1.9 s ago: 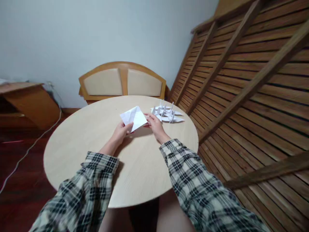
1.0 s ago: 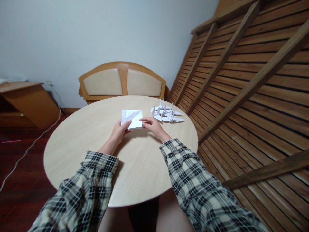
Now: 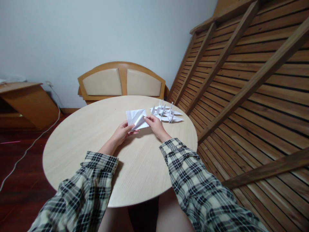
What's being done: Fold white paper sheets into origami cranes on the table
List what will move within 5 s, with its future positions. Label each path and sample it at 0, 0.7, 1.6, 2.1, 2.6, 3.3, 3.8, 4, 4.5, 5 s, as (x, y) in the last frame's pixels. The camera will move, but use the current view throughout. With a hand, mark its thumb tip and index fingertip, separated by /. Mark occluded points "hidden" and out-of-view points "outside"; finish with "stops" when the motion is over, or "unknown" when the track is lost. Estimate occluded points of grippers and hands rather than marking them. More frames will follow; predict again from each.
left hand: (135, 126)/(136, 122) (139, 132)/(140, 125) (138, 127)/(137, 126) (139, 127)/(138, 127) (139, 127)/(137, 127) (138, 127)/(137, 127) (140, 129)/(139, 129) (140, 129)/(139, 130) (141, 130)/(140, 131) (138, 128)/(137, 126)
right hand: (144, 118)/(144, 119) (146, 117)/(147, 118) (143, 119)/(149, 115) (139, 125)/(140, 121) (139, 124)/(141, 121) (145, 117)/(146, 124) (148, 115)/(150, 122) (150, 114)/(152, 121) (151, 114)/(152, 121) (143, 119)/(145, 123)

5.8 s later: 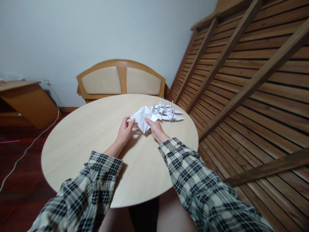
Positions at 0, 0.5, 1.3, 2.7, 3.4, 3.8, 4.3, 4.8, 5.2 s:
partly folded white paper sheet: (142, 119) (142, 121) (140, 123) (139, 122) (137, 122) (136, 122) (136, 121) (136, 120) (137, 124)
left hand: (135, 120)/(134, 118) (130, 120)/(132, 121) (135, 123)/(138, 123) (135, 122)/(133, 124) (130, 119)/(129, 125) (129, 119)/(128, 126) (134, 122)/(127, 114) (128, 119)/(127, 115) (130, 121)/(133, 118)
right hand: (144, 118)/(144, 116) (143, 120)/(143, 116) (139, 122)/(138, 119) (137, 123)/(136, 121) (136, 127)/(135, 125) (134, 128)/(134, 127) (136, 128)/(135, 126) (135, 131)/(135, 128) (142, 118)/(144, 110)

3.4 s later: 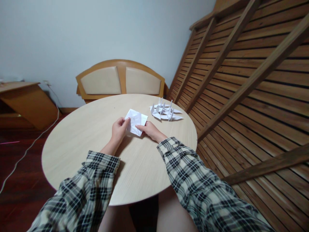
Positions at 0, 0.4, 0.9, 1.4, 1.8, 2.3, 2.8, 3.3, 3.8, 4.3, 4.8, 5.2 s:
left hand: (129, 119)/(128, 124) (128, 118)/(127, 125) (133, 122)/(127, 114) (127, 119)/(126, 115) (129, 120)/(132, 118) (132, 119)/(130, 120) (133, 120)/(129, 119) (134, 120)/(131, 119) (135, 121)/(132, 119) (136, 123)/(133, 119) (138, 126)/(135, 121) (137, 125)/(135, 121)
right hand: (135, 127)/(134, 125) (133, 127)/(133, 127) (135, 128)/(134, 125) (134, 131)/(134, 128) (141, 118)/(143, 110) (140, 119)/(141, 116) (142, 118)/(141, 117) (144, 116)/(142, 118) (144, 116)/(143, 117) (145, 116)/(144, 118) stops

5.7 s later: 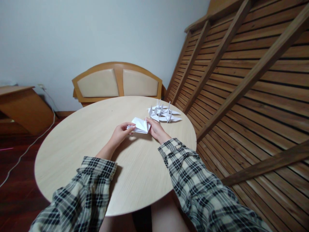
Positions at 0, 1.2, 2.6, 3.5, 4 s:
left hand: (136, 127)/(136, 126) (130, 122)/(132, 122) (134, 129)/(133, 123) (129, 126)/(131, 127) (129, 127)/(130, 127)
right hand: (145, 118)/(146, 120) (144, 123)/(143, 120) (145, 127)/(140, 123) (141, 125)/(138, 125) (140, 125)/(141, 129)

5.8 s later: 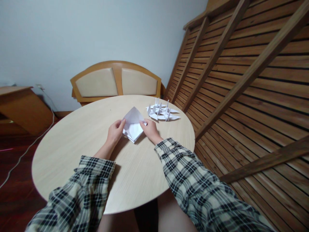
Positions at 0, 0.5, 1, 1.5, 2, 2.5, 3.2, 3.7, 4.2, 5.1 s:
partly folded white paper sheet: (133, 126) (135, 124) (135, 125) (134, 127) (134, 128) (134, 128) (133, 127) (134, 130) (137, 136) (136, 127)
left hand: (125, 120)/(127, 124) (129, 121)/(130, 123) (128, 120)/(129, 123) (131, 122)/(129, 125) (130, 123)/(128, 128) (131, 124)/(128, 130) (130, 122)/(129, 128) (134, 126)/(133, 128) (138, 132)/(138, 131) (132, 123)/(129, 119)
right hand: (140, 122)/(141, 126) (141, 122)/(141, 125) (140, 122)/(141, 126) (137, 124)/(139, 127) (138, 124)/(138, 127) (140, 124)/(140, 128) (136, 122)/(136, 123) (134, 125)/(137, 125) (137, 120)/(138, 126) (145, 117)/(149, 121)

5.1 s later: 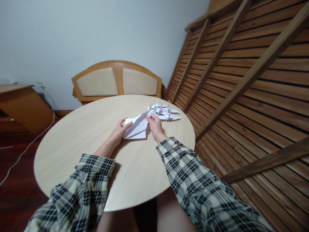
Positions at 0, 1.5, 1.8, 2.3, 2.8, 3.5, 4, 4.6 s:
partly folded white paper sheet: (137, 127) (132, 121) (132, 121) (135, 120) (132, 119) (127, 120) (128, 120) (134, 120)
left hand: (132, 122)/(130, 119) (131, 123)/(128, 119) (132, 123)/(128, 120) (136, 128)/(128, 112) (130, 123)/(132, 121) (129, 125)/(130, 120) (129, 129)/(131, 119) (135, 136)/(141, 125)
right hand: (145, 117)/(150, 121) (141, 122)/(138, 119) (139, 121)/(142, 117) (141, 121)/(145, 117) (139, 121)/(140, 118) (141, 124)/(135, 121) (139, 122)/(137, 121) (140, 120)/(142, 120)

